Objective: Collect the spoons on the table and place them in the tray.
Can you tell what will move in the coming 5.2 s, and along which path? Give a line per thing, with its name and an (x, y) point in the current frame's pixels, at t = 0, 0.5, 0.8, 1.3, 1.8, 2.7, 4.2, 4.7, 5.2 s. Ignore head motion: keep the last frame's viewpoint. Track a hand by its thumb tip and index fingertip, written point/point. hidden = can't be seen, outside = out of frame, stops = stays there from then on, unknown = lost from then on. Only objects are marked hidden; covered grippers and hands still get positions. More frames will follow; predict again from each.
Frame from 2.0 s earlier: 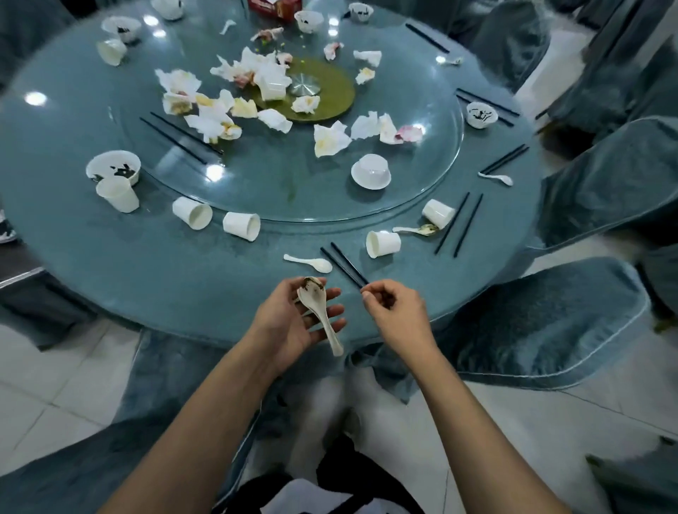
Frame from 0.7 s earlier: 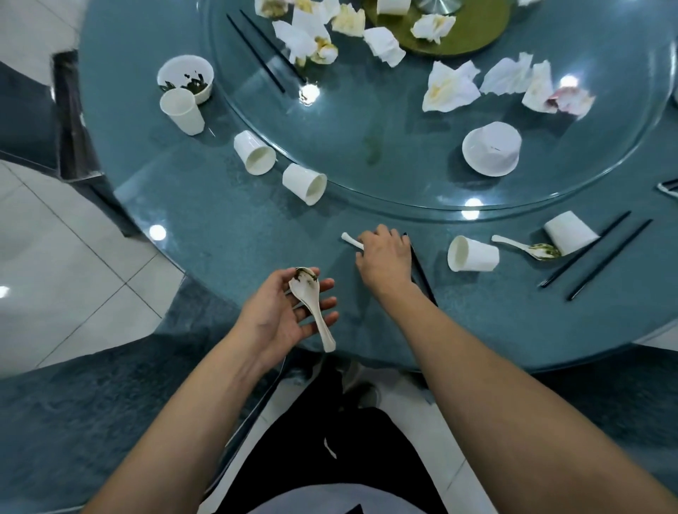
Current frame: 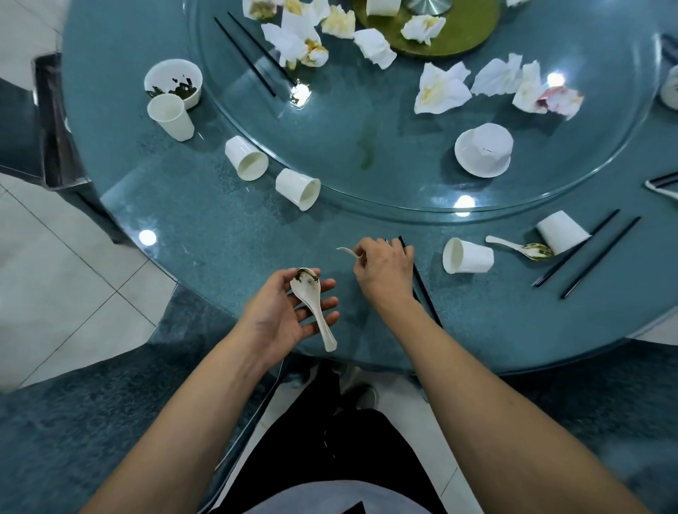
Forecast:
white ceramic soup spoon: (310, 300) (355, 285) (392, 273) (409, 264) (432, 253) (455, 246) (488, 281) (536, 327) (658, 431)
white ceramic soup spoon: (353, 253) (399, 256) (428, 254) (418, 259) (442, 246) (465, 239) (504, 278) hidden hidden
white ceramic soup spoon: (523, 248) (523, 248) (523, 248) (523, 248) (523, 248) (527, 247) (525, 266) (541, 323) (656, 420)
left hand: (301, 275)/(322, 277) (350, 258)/(370, 264) (378, 242)/(405, 254) (400, 226)/(422, 239) (431, 216)/(448, 230) (449, 210)/(468, 220) (489, 238)/(506, 265) (547, 280)/(562, 303) outside
right hand: (362, 253)/(359, 252) (412, 267)/(399, 260) (427, 277)/(428, 267) (423, 271)/(428, 271) (505, 255)/(499, 260) (505, 255)/(504, 240) (534, 292)/(536, 284) (576, 342)/(577, 344) outside

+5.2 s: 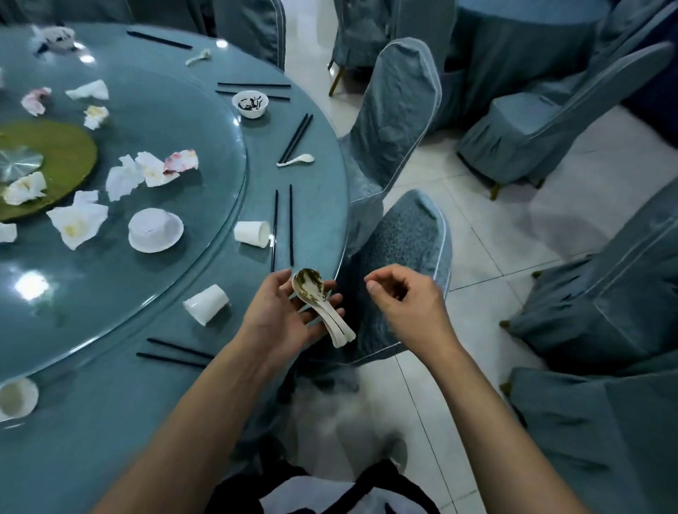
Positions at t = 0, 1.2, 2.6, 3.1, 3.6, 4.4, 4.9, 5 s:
white ceramic soup spoon: (320, 308) (498, 226) (452, 119) (396, 110) (357, 119) (327, 144) (324, 149) (324, 150)
white ceramic soup spoon: (321, 302) (498, 221) (452, 115) (396, 106) (357, 115) (327, 138) (323, 143) (323, 144)
white ceramic soup spoon: (299, 160) (299, 160) (299, 160) (299, 160) (299, 160) (296, 160) (288, 170) (288, 170)
left hand: (296, 275)/(322, 280) (483, 198)/(494, 203) (438, 105)/(439, 107) (378, 100)/(381, 99) (338, 114)/(343, 110) (309, 142)/(310, 141) (305, 148)/(306, 148) (305, 150)/(305, 148)
right hand: (371, 283)/(367, 284) (542, 211)/(542, 209) (457, 100)/(457, 97) (399, 88)/(398, 86) (355, 101)/(355, 101) (306, 147)/(301, 149) (296, 157)/(288, 159) (297, 159)/(288, 159)

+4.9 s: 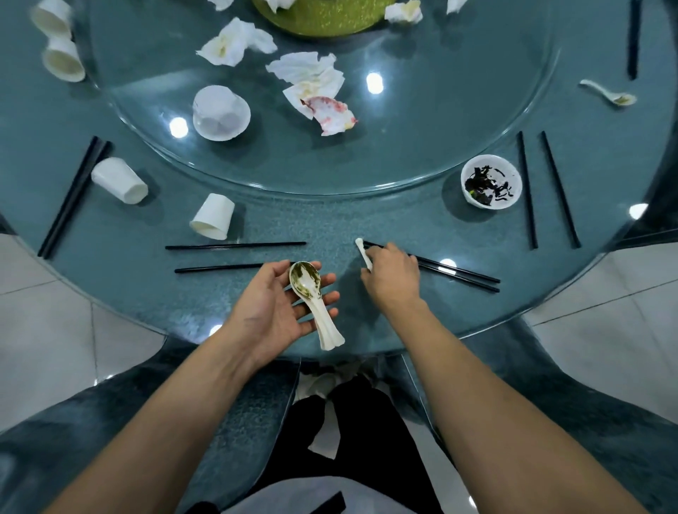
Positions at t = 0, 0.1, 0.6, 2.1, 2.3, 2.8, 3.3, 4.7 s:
white ceramic soup spoon: (315, 303) (311, 304) (306, 305) (334, 316) (342, 325) hidden hidden hidden
white ceramic soup spoon: (366, 258) (365, 257) (358, 263) (340, 297) (350, 300) (367, 332) (405, 355) outside
left hand: (291, 267)/(322, 271) (288, 268)/(319, 270) (280, 269)/(313, 271) (317, 272)/(340, 281) (325, 279)/(348, 290) (353, 301)/(383, 310) (402, 331)/(431, 340) outside
right hand: (366, 264)/(370, 253) (366, 266)/(369, 253) (366, 271)/(366, 268) (346, 304)/(357, 315) (349, 316)/(362, 324) (373, 346)/(374, 349) (451, 378)/(449, 376) outside

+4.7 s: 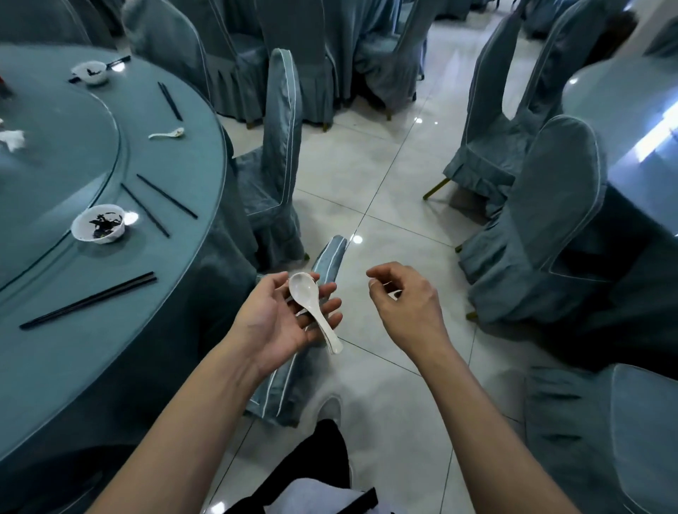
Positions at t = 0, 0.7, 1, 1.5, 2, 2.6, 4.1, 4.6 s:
white ceramic soup spoon: (312, 305) (357, 206) (354, 180) (363, 140) (341, 129) (279, 106) (171, 102) (153, 112)
left hand: (293, 280)/(322, 283) (341, 184)/(360, 190) (336, 159)/(353, 167) (345, 124)/(358, 129) (322, 117)/(333, 117) (258, 97)/(268, 96) (148, 97)/(160, 96) (131, 109)/(144, 107)
right hand: (373, 280)/(368, 275) (400, 183)/(394, 180) (388, 157)/(383, 155) (379, 114)/(376, 114) (347, 105)/(346, 102) (282, 82)/(278, 82) (180, 101)/(175, 104) (164, 130)/(158, 129)

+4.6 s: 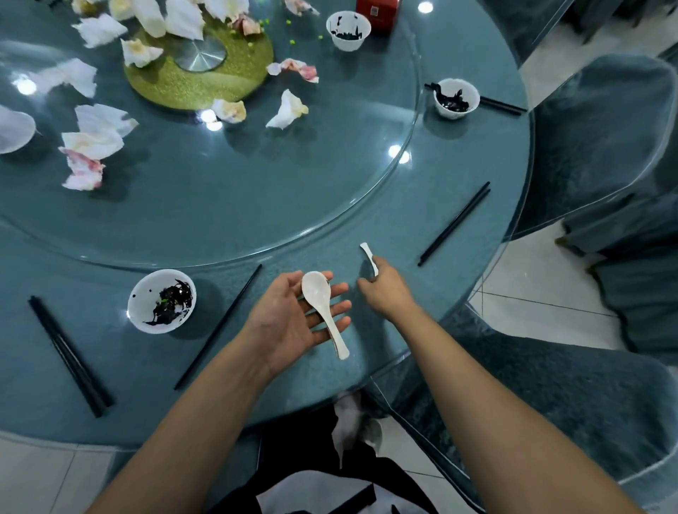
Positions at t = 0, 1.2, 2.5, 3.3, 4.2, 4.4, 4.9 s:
white ceramic soup spoon: (323, 307) (320, 292) (370, 279) hidden hidden hidden hidden
white ceramic soup spoon: (371, 261) (354, 264) (384, 259) (466, 336) outside outside outside
left hand: (305, 280)/(334, 281) (303, 264)/(331, 270) (359, 254)/(383, 258) (472, 313)/(494, 319) outside outside outside
right hand: (359, 281)/(369, 261) (357, 280)/(359, 279) (394, 288)/(402, 291) (518, 374)/(524, 374) outside outside outside

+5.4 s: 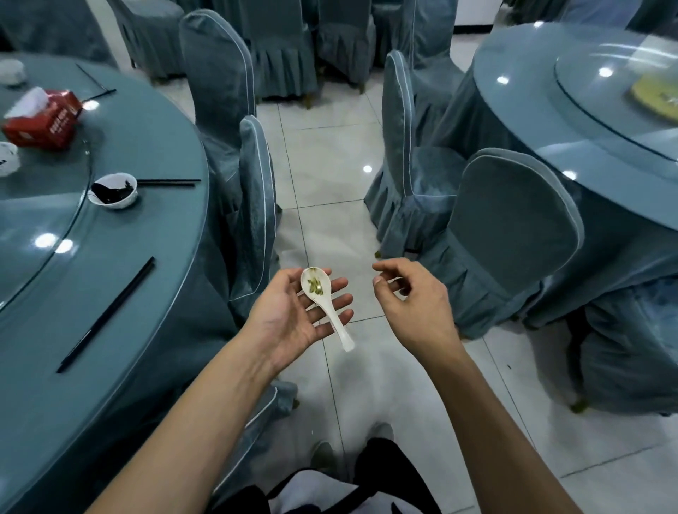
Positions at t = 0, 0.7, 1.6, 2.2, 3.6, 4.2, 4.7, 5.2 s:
white ceramic soup spoon: (324, 301) (350, 197) (289, 104) (239, 79) outside outside outside outside
left hand: (307, 276)/(331, 278) (333, 175)/(347, 180) (272, 89)/(285, 91) (219, 67)/(232, 67) outside outside outside outside
right hand: (378, 277)/(374, 266) (385, 162)/(379, 156) (312, 86)/(306, 83) (253, 59)/(248, 57) outside outside outside outside

